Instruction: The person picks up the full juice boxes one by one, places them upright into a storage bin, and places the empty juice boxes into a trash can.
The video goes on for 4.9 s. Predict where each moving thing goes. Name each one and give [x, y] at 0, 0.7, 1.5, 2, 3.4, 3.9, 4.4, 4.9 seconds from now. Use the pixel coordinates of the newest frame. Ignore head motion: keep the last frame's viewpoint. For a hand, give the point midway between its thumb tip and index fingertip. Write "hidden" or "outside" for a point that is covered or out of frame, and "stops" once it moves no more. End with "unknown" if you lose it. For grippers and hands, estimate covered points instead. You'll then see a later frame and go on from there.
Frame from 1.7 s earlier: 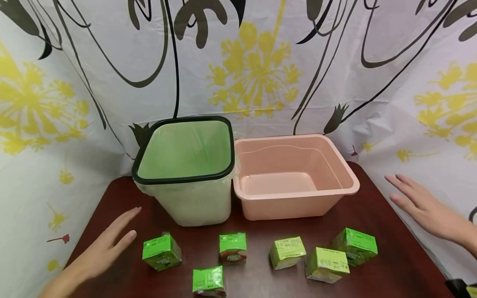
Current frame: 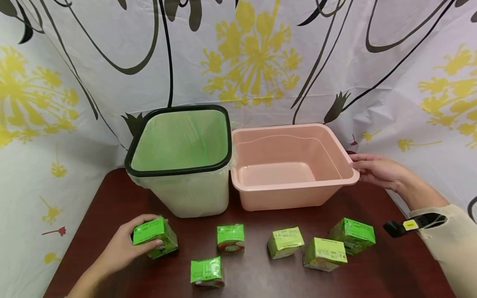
green grape juice box: [156, 237] [197, 222] [309, 141] [311, 118] [290, 156] [289, 155] [291, 160] [291, 160]
left hand: [166, 229] [212, 212] [325, 125] [324, 105] [302, 144] [293, 150] [296, 154] [295, 153]

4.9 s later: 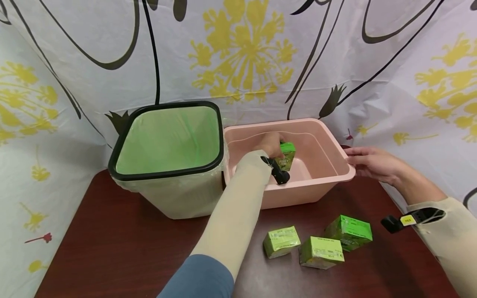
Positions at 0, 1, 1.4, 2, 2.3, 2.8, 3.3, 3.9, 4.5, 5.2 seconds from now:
red and green juice box: [201, 280] [201, 280] [201, 280] [201, 280] [201, 280] [201, 278] [199, 284] [226, 234] [283, 172] [291, 128]
left hand: [290, 150] [342, 170] [281, 212] [205, 261] [206, 268] [215, 271] [214, 271] [240, 213] [299, 154] [300, 111]

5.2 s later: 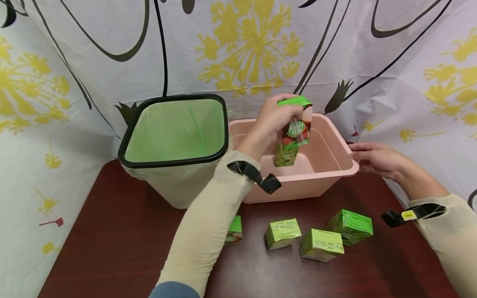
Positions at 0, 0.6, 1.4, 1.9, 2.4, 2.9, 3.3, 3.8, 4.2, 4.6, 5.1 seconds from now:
red and green juice box: [295, 122] [281, 126] [266, 145] hidden hidden hidden [254, 149] stops
red and green juice box: [235, 229] [235, 229] [235, 229] [235, 229] [235, 229] [235, 229] [235, 229] [235, 229] [235, 229] [235, 229] [226, 224]
left hand: [305, 106] [287, 113] [262, 143] unknown

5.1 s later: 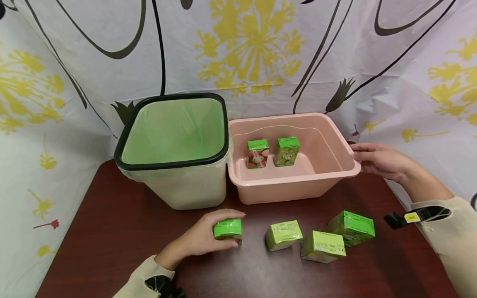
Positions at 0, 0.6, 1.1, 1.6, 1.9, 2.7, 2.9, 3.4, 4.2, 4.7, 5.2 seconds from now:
red and green juice box: [228, 231] [229, 229] [236, 223] [266, 195] [287, 169] [306, 144] [302, 146] [287, 156] [274, 163] [280, 165] [280, 166]
left hand: [245, 230] [247, 226] [256, 215] [289, 183] [310, 152] [328, 128] [321, 131] [299, 145] [288, 157] [289, 164] [291, 166]

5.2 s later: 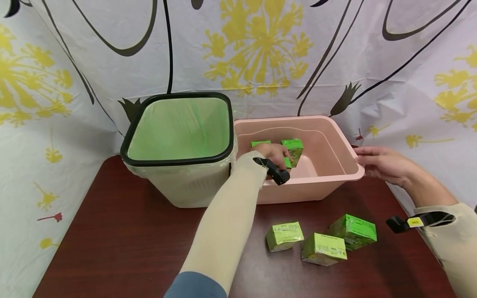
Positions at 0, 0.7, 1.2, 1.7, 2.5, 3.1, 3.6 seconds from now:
left hand: [294, 168] [318, 162] [291, 203] [246, 223] [131, 183] [125, 116] [137, 122]

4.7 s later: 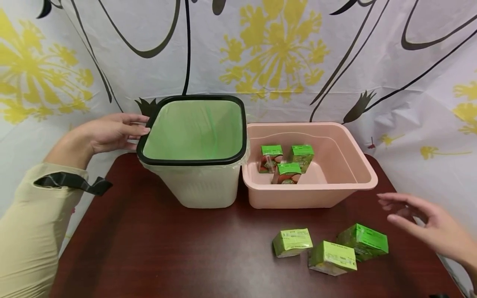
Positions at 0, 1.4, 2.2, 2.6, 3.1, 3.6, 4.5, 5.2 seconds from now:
green grape juice box: [364, 242] [368, 239] [377, 206] [356, 180] [307, 140] [242, 113] hidden hidden
right hand: [389, 208] [366, 229] [375, 191] [353, 157] [299, 110] [239, 83] [219, 132] [287, 209]

